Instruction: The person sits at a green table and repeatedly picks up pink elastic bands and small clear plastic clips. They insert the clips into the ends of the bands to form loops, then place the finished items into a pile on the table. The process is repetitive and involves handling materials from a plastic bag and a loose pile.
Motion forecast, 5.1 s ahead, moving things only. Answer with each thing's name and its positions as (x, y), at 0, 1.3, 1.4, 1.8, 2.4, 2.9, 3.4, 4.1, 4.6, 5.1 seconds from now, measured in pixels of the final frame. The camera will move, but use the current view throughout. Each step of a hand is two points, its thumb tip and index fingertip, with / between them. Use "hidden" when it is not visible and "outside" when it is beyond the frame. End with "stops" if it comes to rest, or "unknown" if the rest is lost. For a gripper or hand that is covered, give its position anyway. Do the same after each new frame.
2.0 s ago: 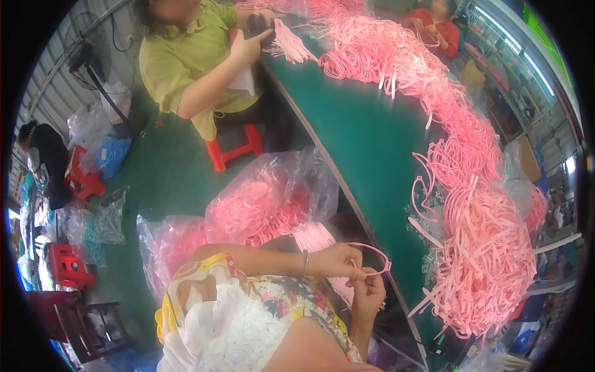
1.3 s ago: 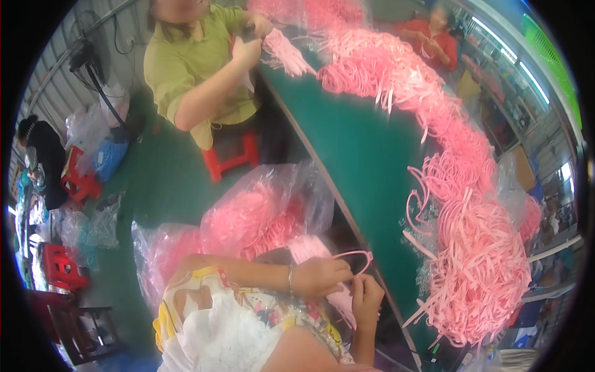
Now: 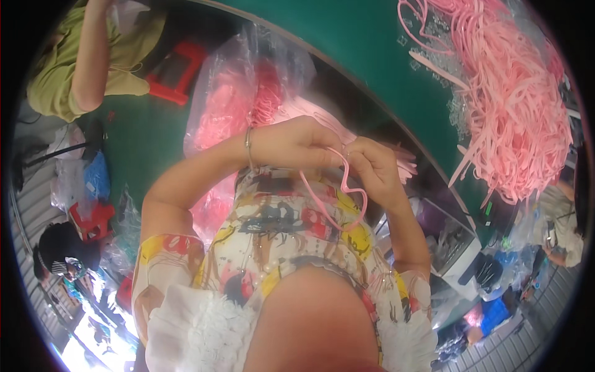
pink plastic goggle frame: (338, 193) (362, 165) (363, 160) (335, 141) (316, 143) (321, 147) (331, 169) (327, 173) (328, 177) (334, 164)
flat pink elastic strap: hidden hidden hidden hidden hidden hidden (366, 177) (342, 167) (338, 169) (340, 158)
left hand: (337, 161)/(335, 167) (350, 126)/(346, 132) (352, 122)/(347, 128) (329, 103)/(335, 104) (308, 111)/(317, 116) (318, 133)/(325, 137) (326, 156)/(335, 160) (321, 165)/(325, 172) (323, 167)/(327, 174) (330, 153)/(329, 152)
right hand: (348, 156)/(344, 157) (431, 88)/(437, 101) (428, 94)/(433, 98) (349, 165)/(347, 158) (379, 172)/(381, 166) (389, 177)/(389, 175) (377, 185)/(374, 176) (350, 162)/(343, 166) (347, 164)/(338, 165) (342, 171)/(351, 168)

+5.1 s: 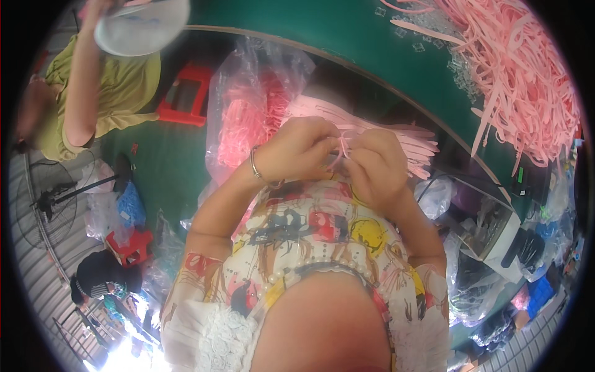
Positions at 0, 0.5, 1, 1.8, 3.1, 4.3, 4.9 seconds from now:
pink plastic goggle frame: (338, 153) (298, 160) (291, 169) (292, 172) (308, 177) (299, 176) hidden
flat pink elastic strap: (344, 145) (328, 140) (328, 147) (330, 152) (345, 153) (325, 160) (335, 163)
left hand: (334, 142)/(334, 142) (305, 137)/(308, 142) (306, 151)/(302, 161) (302, 157)/(301, 166) (323, 159)/(321, 170) (310, 159)/(310, 168) (327, 157)/(333, 154)
right hand: (345, 157)/(354, 152) (346, 130)/(342, 137) (345, 143)/(345, 146) (357, 146)/(350, 140) (372, 121)/(371, 113) (340, 164)/(328, 153) (341, 159)/(335, 158)

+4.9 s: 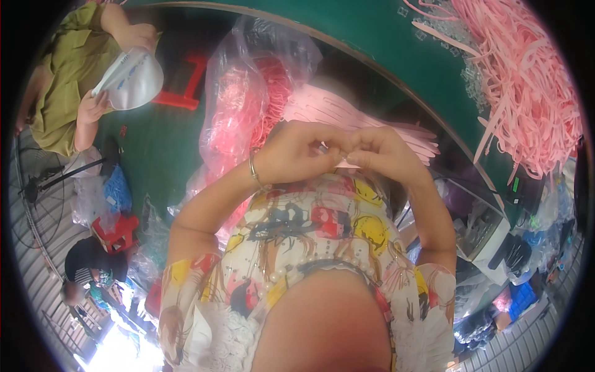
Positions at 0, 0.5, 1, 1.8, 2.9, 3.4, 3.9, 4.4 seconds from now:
pink plastic goggle frame: hidden hidden hidden hidden (313, 162) (363, 107) (399, 64) (449, 86)
flat pink elastic strap: (344, 160) (339, 148) (337, 143) (332, 141) (324, 133) (333, 127) (364, 133) (339, 115)
small clear plastic clip: (337, 147) (340, 147) (338, 141) (334, 141) (324, 136) (381, 119) (431, 111) (465, 141)
left hand: (337, 153)/(344, 150) (331, 145)/(338, 135) (332, 143)/(336, 139) (323, 144)/(320, 139) (316, 126)/(317, 136) (303, 122)/(303, 121) (326, 109)/(347, 105) (236, 86)/(241, 75)
right hand: (350, 156)/(343, 154) (349, 150)/(346, 154) (345, 142)/(347, 137) (342, 145)/(339, 151) (329, 135)/(331, 129) (371, 130)/(365, 121) (438, 118)/(407, 108) (474, 144)/(454, 129)

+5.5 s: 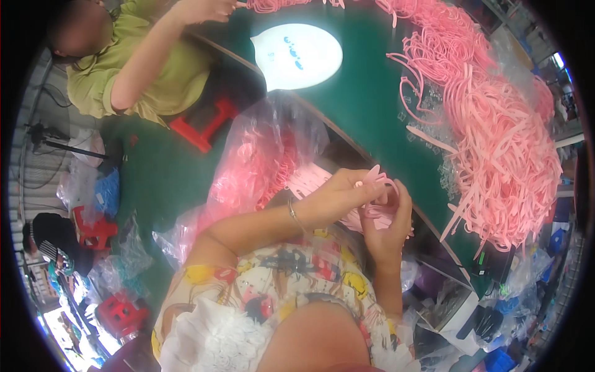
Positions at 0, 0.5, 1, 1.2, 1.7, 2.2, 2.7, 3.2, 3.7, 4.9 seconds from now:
pink plastic goggle frame: (379, 193) (387, 194) (374, 191) (371, 194) (377, 196) (388, 220) (378, 228) (395, 229) (390, 240) (394, 223)
flat pink elastic strap: (372, 179) (364, 193) (363, 182) (363, 174) (368, 189) (372, 204) (364, 215) (373, 222) (375, 226) (364, 223)
left hand: (383, 185)/(384, 199) (357, 151)/(365, 183) (363, 167)/(366, 181) (370, 171)/(367, 178) (370, 173)/(371, 175) (357, 195)/(348, 209) (348, 209)/(342, 216) (366, 207)/(356, 213) (365, 222)/(365, 214) (400, 162)/(402, 156)
right hand: (364, 207)/(398, 179) (376, 205)/(391, 173) (367, 205)/(379, 170) (365, 204)/(379, 171) (368, 206)/(383, 173) (383, 229)/(389, 207) (376, 238)/(380, 218) (383, 233)/(384, 234) (385, 238)/(386, 238) (377, 236)/(378, 231)

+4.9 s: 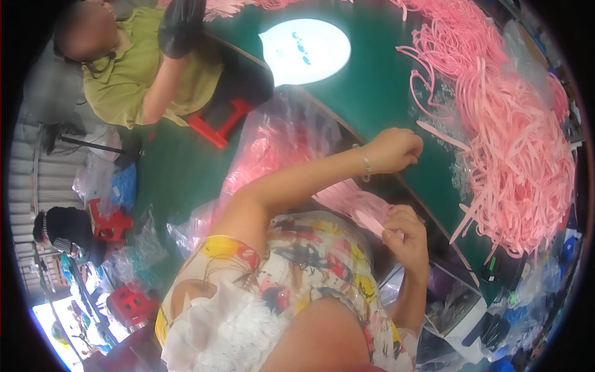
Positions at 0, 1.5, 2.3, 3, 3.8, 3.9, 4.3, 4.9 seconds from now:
flat pink elastic strap: (372, 221) (384, 225) (365, 233) (367, 229) (373, 218) (373, 216) (364, 219) (374, 218)
small clear plastic clip: hidden (384, 224) (367, 230) (367, 228) (373, 217) (372, 215) (365, 219) (373, 217)
left hand: (411, 160)/(413, 154) (380, 221)/(382, 216) (367, 232)/(357, 238) (364, 226)/(353, 237) (363, 219)/(362, 215) (365, 217)/(362, 213) (359, 219)/(358, 228) (369, 217)/(364, 223)
right hand: (384, 236)/(385, 231) (389, 226)/(387, 227) (370, 229)/(371, 228) (373, 231)/(375, 229) (373, 226)/(375, 215) (372, 223)/(375, 214) (368, 226)/(368, 219) (376, 222)/(377, 213)

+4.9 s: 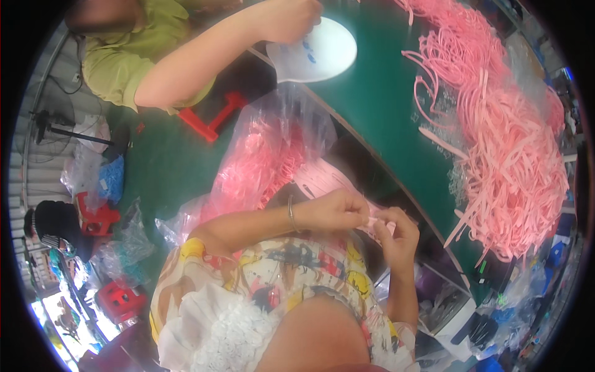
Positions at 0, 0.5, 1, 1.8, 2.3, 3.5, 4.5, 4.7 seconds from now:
pink plastic goggle frame: hidden (382, 203) (376, 184) (364, 149) (264, 183) (244, 197) (241, 215) (238, 214)
flat pink elastic strap: (374, 221) (347, 236) (376, 232) (354, 190) (266, 193) (255, 228) (239, 242) (237, 241)
small clear plastic clip: (373, 220) (359, 236) (363, 207) (368, 153) hidden hidden hidden hidden
left hand: (369, 221)/(364, 227) (356, 227)/(358, 234) (368, 229)/(369, 225) (359, 169)/(370, 164) (375, 211)/(380, 215) (380, 198)/(399, 189) (351, 214)/(356, 210) (354, 215)/(357, 214)
right hand: (375, 225)/(377, 216) (368, 239)/(366, 234) (376, 234)/(376, 226) (340, 212)/(343, 187) (262, 199)/(255, 194) (388, 204)/(386, 192) (391, 237)/(392, 234) (393, 240)/(390, 236)

